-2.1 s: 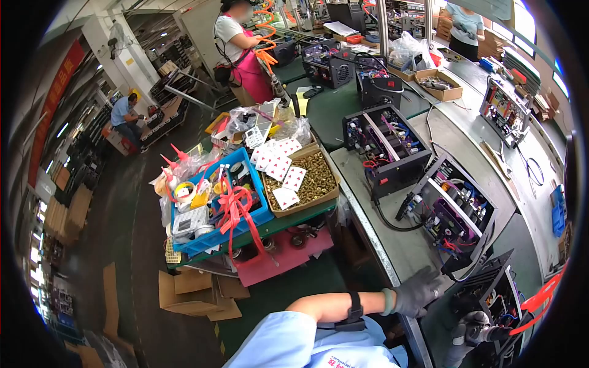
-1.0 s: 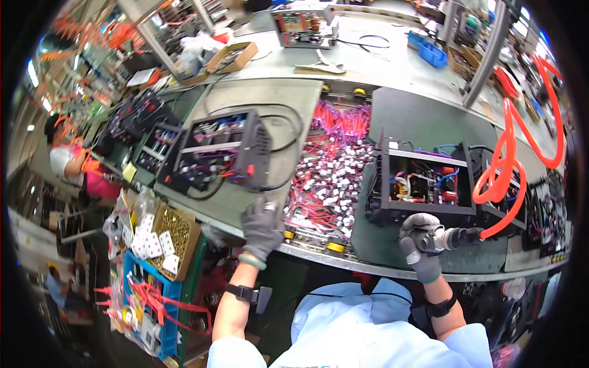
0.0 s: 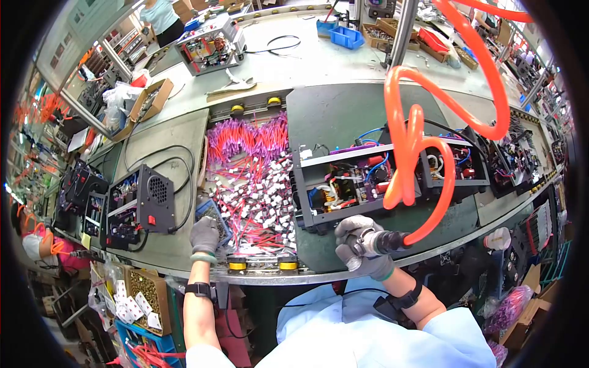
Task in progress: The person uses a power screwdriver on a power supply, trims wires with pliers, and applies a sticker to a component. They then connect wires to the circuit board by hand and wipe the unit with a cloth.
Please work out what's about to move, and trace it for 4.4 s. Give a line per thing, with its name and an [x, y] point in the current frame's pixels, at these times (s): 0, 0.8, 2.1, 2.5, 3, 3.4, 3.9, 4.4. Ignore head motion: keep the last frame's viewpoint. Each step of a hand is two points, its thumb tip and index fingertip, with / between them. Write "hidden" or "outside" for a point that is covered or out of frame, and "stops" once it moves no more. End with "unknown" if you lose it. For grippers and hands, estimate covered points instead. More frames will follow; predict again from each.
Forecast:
pneumatic screwdriver: [377, 243] [480, 235] [438, 97] [333, 66] [279, 87] [501, 108] [538, 219] [541, 212]
left hand: [213, 221]/[211, 225] [301, 244]/[309, 236] [290, 189]/[284, 165] [297, 187]/[293, 161] [301, 192]/[293, 172] [314, 218]/[321, 219] [425, 201]/[432, 203] [445, 183]/[449, 189]
right hand: [337, 251]/[345, 226] [448, 278]/[461, 156] [397, 133]/[373, 70] [292, 102]/[297, 79] [263, 124]/[261, 99] [434, 138]/[411, 64] [534, 235]/[545, 180] [537, 216]/[544, 176]

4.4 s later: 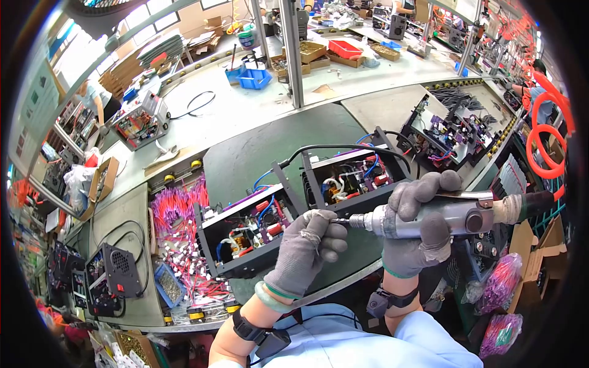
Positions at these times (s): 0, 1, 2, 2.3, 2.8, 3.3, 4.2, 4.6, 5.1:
pneumatic screwdriver: [446, 217] [339, 92] [336, 110] [488, 136] [477, 211] hidden hidden hidden [468, 211]
white sticker sheet with red triangles: hidden hidden hidden hidden hidden hidden [138, 348] [174, 301] [192, 292]
left hand: [318, 213]/[331, 215] [319, 190]/[300, 166] [312, 192]/[297, 167] [312, 192]/[313, 164] [296, 220]/[300, 193] [154, 327]/[155, 327] [137, 356]/[121, 345] [164, 316]/[157, 292] [199, 302]/[205, 294]
right hand: [434, 228]/[445, 164] [307, 110]/[314, 90] [298, 130]/[306, 107] [453, 138]/[460, 130] [464, 214]/[467, 205] [456, 265]/[478, 242] [213, 330]/[194, 318] [186, 306]/[182, 287] [209, 297]/[199, 288]

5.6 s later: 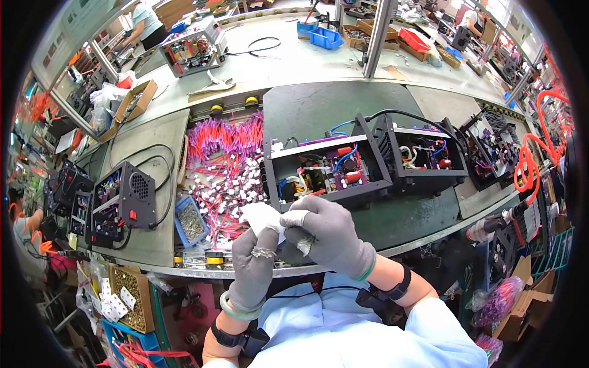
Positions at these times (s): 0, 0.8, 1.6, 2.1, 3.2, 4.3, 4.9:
open black power supply with purple board: [324, 170] [324, 170] [324, 170] [324, 170] [324, 170] [235, 183] [203, 189]
open black power supply with purple board: [423, 156] [423, 156] [423, 156] [423, 156] [420, 158] [337, 167] [312, 175]
dark green conveyor pallet: [354, 167] [354, 167] [354, 167] [354, 167] [354, 167] [305, 183] [279, 179]
white sticker sheet with red triangles: [262, 219] [286, 216] [307, 219] [321, 203] [220, 216] hidden hidden
left hand: [271, 228]/[285, 229] [298, 230]/[297, 225] [321, 231]/[327, 236] [321, 223]/[333, 234] [223, 221]/[222, 224] [240, 223]/[221, 198] [207, 226]/[201, 204]
right hand: [289, 230]/[289, 222] [355, 151]/[357, 144] [326, 227]/[328, 217] [336, 233]/[336, 225] [445, 154]/[450, 152] [390, 172]/[400, 158] [415, 205]/[426, 189]

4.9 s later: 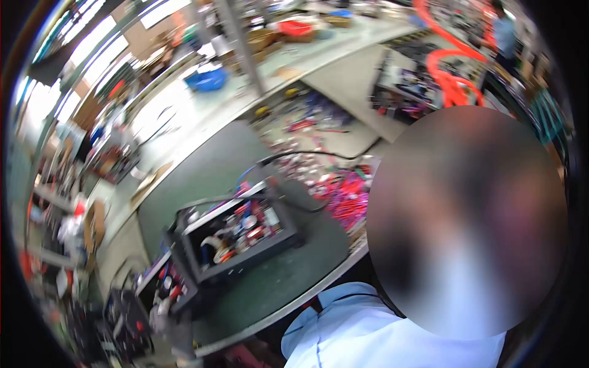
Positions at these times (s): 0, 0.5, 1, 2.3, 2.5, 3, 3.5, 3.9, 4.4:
open black power supply with purple board: [168, 287] [161, 299] stops
dark green conveyor pallet: [235, 235] [217, 246] stops
red and green handled pliers: hidden [347, 154] [223, 224] [144, 281] [139, 279] [145, 276] [153, 289] [156, 284] [174, 311]
left hand: [187, 313]/[171, 301] [192, 268]/[185, 255] [214, 232]/[210, 231] [162, 303]/[159, 298] [161, 302]/[159, 299] [159, 306]/[160, 305] [141, 293]/[144, 293] [154, 302]/[155, 302] [128, 317]/[129, 314]
right hand: [366, 189]/[370, 167] [367, 164]/[351, 146] [251, 212]/[224, 203] [162, 269]/[148, 263] [157, 272]/[147, 263] [162, 270]/[152, 260] [170, 284]/[158, 272] [169, 273]/[158, 268] [186, 308]/[175, 303]

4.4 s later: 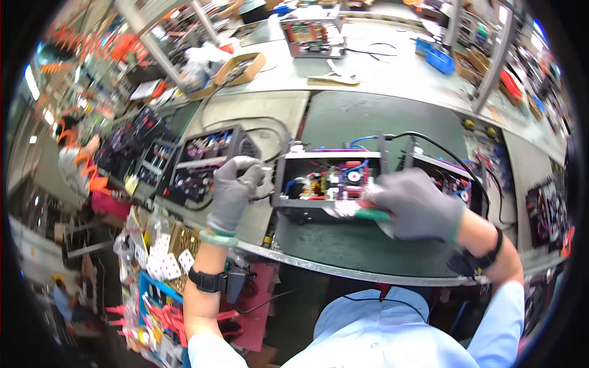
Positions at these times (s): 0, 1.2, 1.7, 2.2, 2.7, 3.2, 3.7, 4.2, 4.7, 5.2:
open black power supply with purple board: [329, 181] [349, 109] [324, 165] [324, 164] [391, 180] stops
open black power supply with purple board: [446, 184] [443, 127] [451, 178] [453, 173] [484, 179] stops
red and green handled pliers: [361, 211] [428, 259] [428, 259] [428, 259] [428, 259] [428, 259] [428, 263] [420, 259] stops
left hand: [259, 168]/[261, 166] [327, 137]/[329, 115] [303, 225]/[305, 202] [289, 193]/[285, 184] [348, 214]/[331, 197] [183, 273]/[176, 272] [171, 259]/[162, 260] [188, 262]/[181, 262] [191, 260]/[183, 262] [190, 263]/[186, 263]
right hand: [382, 218]/[373, 204] [435, 140]/[434, 129] [426, 232]/[427, 212] [424, 214]/[425, 208] [460, 223]/[462, 212] [460, 232]/[458, 223] [443, 254]/[439, 241] [426, 251]/[425, 242] [424, 252]/[422, 244] [421, 252]/[421, 245]

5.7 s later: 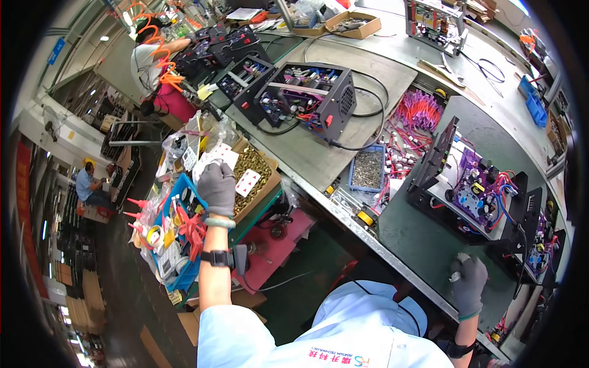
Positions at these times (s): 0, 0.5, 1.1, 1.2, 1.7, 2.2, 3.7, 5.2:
white sticker sheet with red triangles: [208, 166] [424, 230] [256, 237] [269, 244] [337, 219] [460, 261] [464, 267] [454, 262]
white sticker sheet with red triangles: hidden [426, 222] [305, 195] [263, 173] [249, 182] stops
left hand: [221, 163]/[221, 167] [423, 220]/[420, 219] [248, 236]/[248, 238] [261, 244]/[259, 246] [339, 228]/[329, 221] [468, 269]/[469, 246] [469, 249]/[471, 251] [463, 244]/[464, 251]
right hand: [457, 270]/[460, 260] [432, 231]/[430, 220] [315, 198]/[308, 189] [268, 187]/[258, 172] [351, 238]/[341, 224] [462, 265]/[473, 239] [471, 257]/[484, 252] [464, 256]/[472, 252]

